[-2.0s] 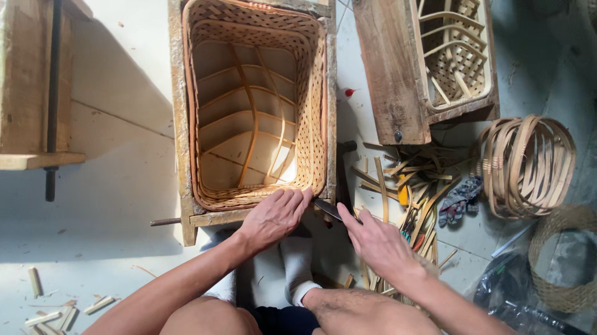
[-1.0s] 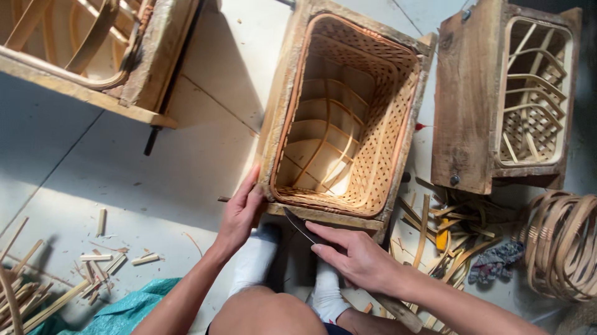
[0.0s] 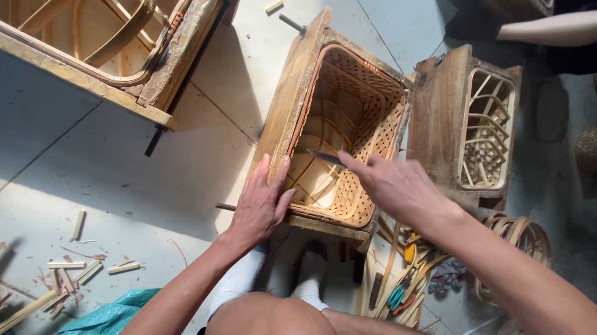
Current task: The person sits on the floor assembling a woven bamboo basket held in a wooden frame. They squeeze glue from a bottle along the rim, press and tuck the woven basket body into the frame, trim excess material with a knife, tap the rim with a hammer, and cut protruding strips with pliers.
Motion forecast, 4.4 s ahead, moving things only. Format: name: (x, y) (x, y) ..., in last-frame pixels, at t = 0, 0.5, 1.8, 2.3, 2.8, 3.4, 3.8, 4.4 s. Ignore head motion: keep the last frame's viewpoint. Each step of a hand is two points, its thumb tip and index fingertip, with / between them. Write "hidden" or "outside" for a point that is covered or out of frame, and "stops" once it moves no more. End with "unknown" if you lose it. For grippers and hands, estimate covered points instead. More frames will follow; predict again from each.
knife with wooden handle: (387, 179) (377, 89) (420, 61) (419, 34) (417, 35) outside (347, 3) (453, 119)
left hand: (291, 193)/(285, 158) (294, 180)/(292, 149) (317, 109)/(286, 73) (311, 106)/(290, 70) (306, 109)/(289, 71) (313, 106)/(288, 69) (299, 114)/(283, 77) (360, 88)/(361, 42)
right hand: (365, 175)/(346, 156) (331, 119)/(344, 113) (382, 52)/(382, 52) (371, 39)/(364, 39) (373, 44)/(369, 44) (344, 14)/(364, 28) (348, 4)/(354, 10) (424, 100)/(422, 107)

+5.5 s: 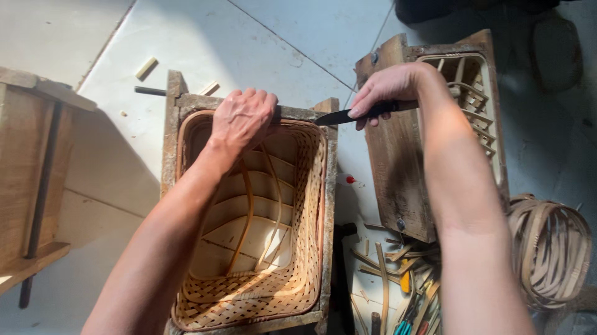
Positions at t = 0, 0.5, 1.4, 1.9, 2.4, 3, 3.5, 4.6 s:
knife with wooden handle: (387, 107) (387, 222) (384, 295) (374, 292) (384, 280) (382, 287) (367, 293) (331, 296)
left hand: (265, 103)/(262, 104) (286, 171)/(285, 152) outside/(244, 306) outside/(283, 309) (333, 251)/(317, 224) (327, 240)/(319, 216) (330, 240)/(319, 215) (203, 284)/(173, 252)
right hand: (353, 117)/(350, 123) (374, 202)/(373, 196) (364, 255)/(356, 240) (347, 245)/(339, 238) (347, 237)/(355, 247) (347, 238)/(349, 247) (339, 249)/(337, 244) (322, 299)/(304, 271)

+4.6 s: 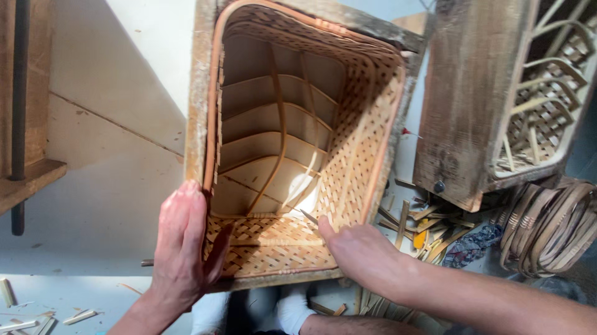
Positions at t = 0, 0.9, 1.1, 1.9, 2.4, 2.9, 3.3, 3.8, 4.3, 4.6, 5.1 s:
knife with wooden handle: (359, 249) (343, 251) (350, 261) (350, 254) (349, 253) (351, 258) (335, 251) (337, 252) (337, 256) (379, 280) (381, 272)
left hand: (230, 227)/(202, 191) (210, 236)/(174, 178) (208, 234)/(174, 178) (209, 232)/(174, 174) (211, 233)/(172, 173) (210, 232)/(175, 171) (211, 230)/(171, 176) (212, 231)/(175, 175) (212, 230)/(176, 174) (213, 223)/(171, 173) (209, 244)/(189, 197)
right hand: (349, 251)/(331, 220) (308, 230)/(321, 243) (315, 230)/(319, 232) (326, 232)/(327, 242) (323, 233)/(330, 244) (315, 231)/(319, 234) (303, 239)/(292, 218) (315, 237)/(304, 224) (299, 236)/(287, 223) (347, 252)/(341, 210) (371, 266)/(393, 247)

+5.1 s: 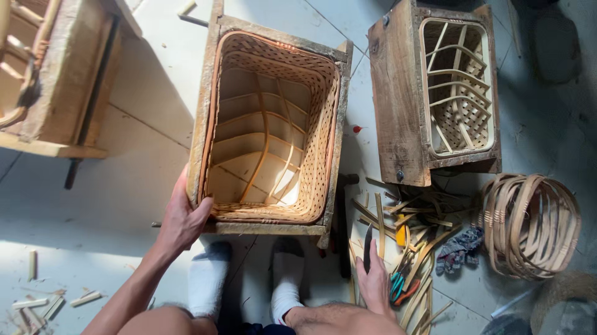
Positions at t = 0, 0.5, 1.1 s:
knife with wooden handle: (368, 265) (372, 258) (376, 251)
left hand: (207, 198)/(194, 161) (210, 193)/(196, 157) (215, 144)/(194, 111)
right hand: (358, 259)/(376, 239) (364, 253)/(378, 233) (370, 250)/(386, 234)

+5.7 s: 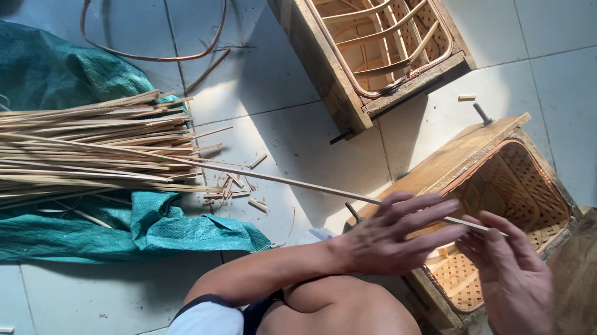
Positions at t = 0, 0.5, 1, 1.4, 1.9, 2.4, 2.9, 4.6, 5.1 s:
long thin bamboo strip: (271, 179) (297, 231) (332, 302) outside (412, 332) (420, 284) (413, 284) (403, 315) (402, 314)
left hand: (427, 243)/(448, 235) (191, 148)/(189, 140) (310, 98)/(317, 66) (429, 235)/(453, 225) (470, 204)/(489, 156) (459, 185)/(484, 155) (412, 204)/(447, 179) (500, 218)/(513, 209) (482, 210)/(481, 211)

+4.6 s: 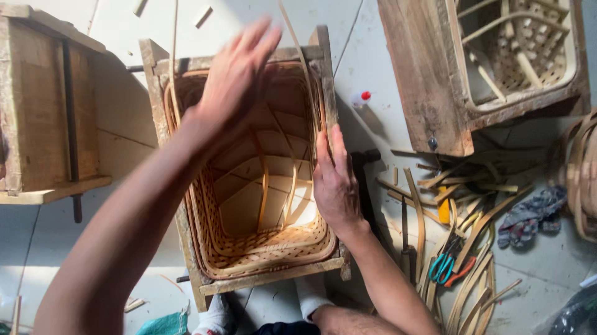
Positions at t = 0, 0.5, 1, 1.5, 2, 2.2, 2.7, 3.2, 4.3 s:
long thin bamboo strip: (271, 262) (270, 262) (271, 263) (269, 263) (275, 259) (276, 253) (279, 255) (276, 252) (284, 250)
left hand: (271, 75)/(270, 52) (249, 90)/(251, 90) (263, 85)/(261, 86) (297, 79)/(278, 34) (297, 75)/(277, 43) (258, 65)/(228, 18) (188, 124)/(177, 75) (191, 121)/(174, 78) (197, 95)/(169, 74)
right hand: (317, 161)/(323, 132) (315, 166)/(346, 129) (311, 96)/(326, 80) (317, 97)/(332, 85) (307, 85)/(321, 57) (291, 134)/(318, 102) (232, 269)/(233, 262) (223, 79)/(201, 48) (219, 133)/(227, 127)

